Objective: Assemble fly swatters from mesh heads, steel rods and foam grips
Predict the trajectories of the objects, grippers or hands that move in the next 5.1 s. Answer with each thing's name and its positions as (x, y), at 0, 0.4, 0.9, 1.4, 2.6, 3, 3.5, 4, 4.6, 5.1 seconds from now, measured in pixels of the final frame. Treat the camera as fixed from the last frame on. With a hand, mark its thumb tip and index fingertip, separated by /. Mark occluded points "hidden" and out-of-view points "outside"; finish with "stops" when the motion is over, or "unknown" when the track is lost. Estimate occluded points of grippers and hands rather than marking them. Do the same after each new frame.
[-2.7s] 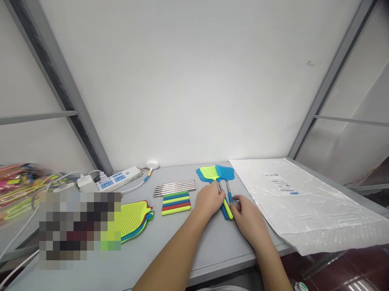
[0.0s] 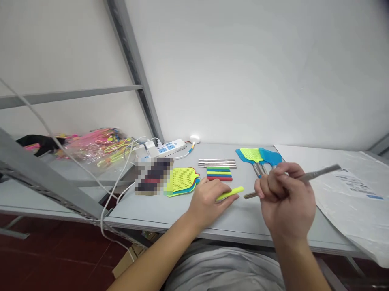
neon yellow foam grip: (230, 194) (238, 206) (234, 198) (232, 202) (254, 200) (249, 201) (248, 202) (253, 197) (239, 213) (242, 206)
telescopic steel rod: (292, 182) (289, 194) (334, 212) (314, 202) (283, 175) (265, 174) (263, 180) (248, 183) (225, 194) (219, 181)
left hand: (238, 196)/(231, 195) (243, 206)/(246, 204) (241, 202)/(242, 199) (242, 206)/(240, 207) (230, 190)/(232, 185) (229, 190)/(231, 185) (230, 187)/(235, 184) (242, 153)/(253, 175) (201, 161)/(216, 184) (204, 173)/(218, 181)
right hand: (276, 174)/(280, 174) (280, 186)/(278, 190) (326, 204)/(329, 208) (315, 193)/(317, 197) (267, 175)/(265, 178) (253, 177)/(250, 179) (250, 185)/(249, 189) (244, 193)/(240, 195) (234, 213)/(233, 225) (236, 209)/(236, 220)

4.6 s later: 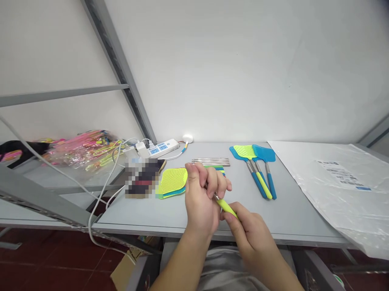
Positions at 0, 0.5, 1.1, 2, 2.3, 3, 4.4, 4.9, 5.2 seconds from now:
neon yellow foam grip: (232, 213) (233, 206) (247, 205) (272, 201) (258, 213) (248, 219) (249, 218) stops
telescopic steel rod: (214, 196) (209, 182) (227, 182) (273, 170) (238, 191) (222, 207) (221, 205) (225, 203) (224, 202)
neon yellow mesh swatter head: (174, 180) (174, 180) (178, 183) (235, 191) (198, 189) (172, 191) (175, 185) (180, 183) (180, 182)
left hand: (186, 163)/(203, 186) (191, 175)/(206, 183) (178, 193)/(180, 185) (241, 212)/(221, 184) (218, 194)/(220, 186) (187, 193)/(190, 185) (197, 190)/(205, 189) (204, 188)/(209, 187) (204, 188)/(209, 187)
right hand: (224, 214)/(224, 226) (226, 210)/(227, 221) (239, 205)/(239, 207) (253, 199)/(268, 211) (245, 208)/(255, 220) (239, 215)/(238, 224) (240, 217)/(240, 215) (241, 215)/(242, 218) (241, 214)/(238, 214)

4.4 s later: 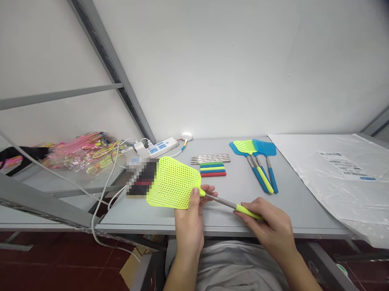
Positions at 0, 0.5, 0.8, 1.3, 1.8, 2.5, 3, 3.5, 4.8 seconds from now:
telescopic steel rod: (222, 201) (225, 199) (224, 198) (225, 203) (218, 206) (232, 212) (229, 217) (229, 215) (230, 212)
neon yellow mesh swatter head: (174, 184) (179, 181) (179, 181) (175, 187) (169, 189) (169, 192) (183, 191) (186, 191) (183, 188)
left hand: (196, 187)/(204, 186) (203, 185)/(208, 184) (203, 185)/(208, 184) (197, 190)/(206, 188) (192, 192)/(207, 198) (189, 193)/(206, 200) (202, 200)/(222, 207) (202, 196)/(219, 201) (206, 197)/(225, 205)
right hand: (241, 213)/(241, 210) (242, 210)/(243, 213) (242, 210)/(239, 210) (242, 216)/(242, 221) (234, 217)/(226, 208) (238, 218)/(230, 216) (235, 224)/(228, 230) (234, 221)/(225, 213) (234, 215)/(227, 209)

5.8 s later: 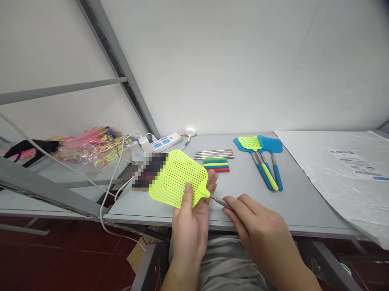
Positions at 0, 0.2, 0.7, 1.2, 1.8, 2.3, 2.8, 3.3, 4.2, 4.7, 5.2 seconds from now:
neon yellow foam grip: hidden hidden hidden hidden (296, 227) (339, 214) (384, 201) outside outside outside outside
telescopic steel rod: (226, 205) (226, 204) (226, 205) (227, 207) (231, 205) (229, 186) (216, 168) (228, 175) (207, 163) (202, 151) (225, 160)
neon yellow mesh swatter head: (179, 179) (182, 180) (181, 178) (171, 184) (154, 184) (143, 155) (111, 142) (107, 159) (69, 128) (98, 115) hidden
left hand: (189, 182)/(199, 171) (194, 185)/(202, 176) (207, 189)/(218, 183) (203, 196)/(214, 198) (219, 200)/(233, 206) (199, 167)/(210, 171) (141, 149)/(140, 147) (203, 165)/(216, 165) (157, 150)/(170, 152) (183, 140)/(200, 142) (201, 150)/(216, 157)
right hand: (229, 209)/(225, 202) (230, 209)/(223, 201) (229, 209)/(221, 204) (236, 213)/(227, 209) (238, 210)/(236, 213) (265, 203)/(268, 212) (306, 192)/(304, 191) (313, 189)/(309, 184) (310, 185)/(306, 184) (321, 175)/(318, 171) (366, 174)/(329, 176)

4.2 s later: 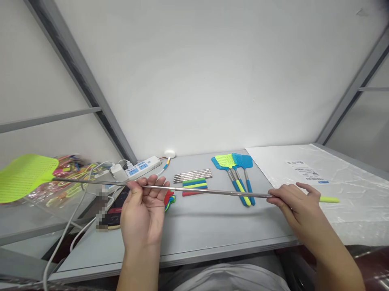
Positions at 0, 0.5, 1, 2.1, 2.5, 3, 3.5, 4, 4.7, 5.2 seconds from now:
neon yellow foam grip: (325, 199) (332, 198) (342, 196) hidden hidden (376, 196) outside (373, 217) (334, 188) (315, 198)
telescopic steel rod: (182, 190) (177, 179) (198, 186) (256, 205) (258, 206) (244, 204) (265, 212) (272, 211) (255, 202) (267, 213)
neon yellow mesh swatter head: (24, 178) (63, 160) hidden (109, 219) (112, 222) (117, 216) (125, 223) (150, 206) (145, 222) (156, 213)
left hand: (131, 182)/(144, 184) (157, 171)/(175, 170) (175, 178)/(190, 184) (175, 202)/(191, 203) (139, 211)/(154, 205) (161, 208)/(171, 197) (134, 226)/(156, 208) (168, 211)/(180, 201) (170, 222)/(185, 209) (174, 218)/(188, 205)
right hand: (272, 199)/(270, 198) (278, 190)/(277, 186) (304, 185)/(283, 190) (301, 191)/(292, 200) (292, 193)/(288, 204) (269, 195)/(261, 200) (293, 200)/(281, 211) (279, 200)/(268, 210) (246, 194)/(236, 210) (229, 203)/(219, 210)

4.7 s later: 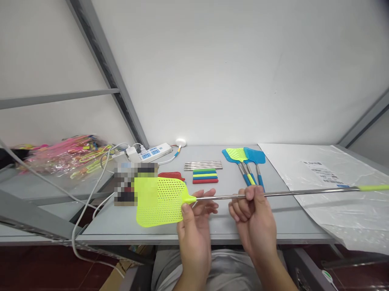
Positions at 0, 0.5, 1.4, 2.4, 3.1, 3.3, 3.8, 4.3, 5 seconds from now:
neon yellow foam grip: (377, 188) (344, 197) (312, 207) (237, 216) (230, 218) (235, 214) (263, 176) (262, 178) (259, 180)
telescopic steel rod: (274, 194) (286, 206) (221, 202) (204, 203) (210, 199) (216, 194) (256, 164) stops
neon yellow mesh swatter head: (162, 200) (171, 194) (120, 197) (165, 188) (180, 170) (186, 166) (246, 151) (250, 151) (253, 151)
left hand: (184, 204)/(198, 194) (188, 201)/(201, 191) (130, 196)/(139, 188) (179, 192)/(185, 183) (208, 193)/(213, 196) (215, 195)/(219, 198) (234, 205)/(236, 205) (237, 208)/(239, 208) (238, 208)/(239, 204)
right hand: (264, 186)/(251, 201) (245, 193)/(233, 199) (307, 191)/(301, 198) (234, 213)/(237, 209) (222, 217)/(221, 213) (230, 212)/(229, 209) (264, 176)/(260, 168) (261, 177)/(259, 169) (274, 196)/(261, 182)

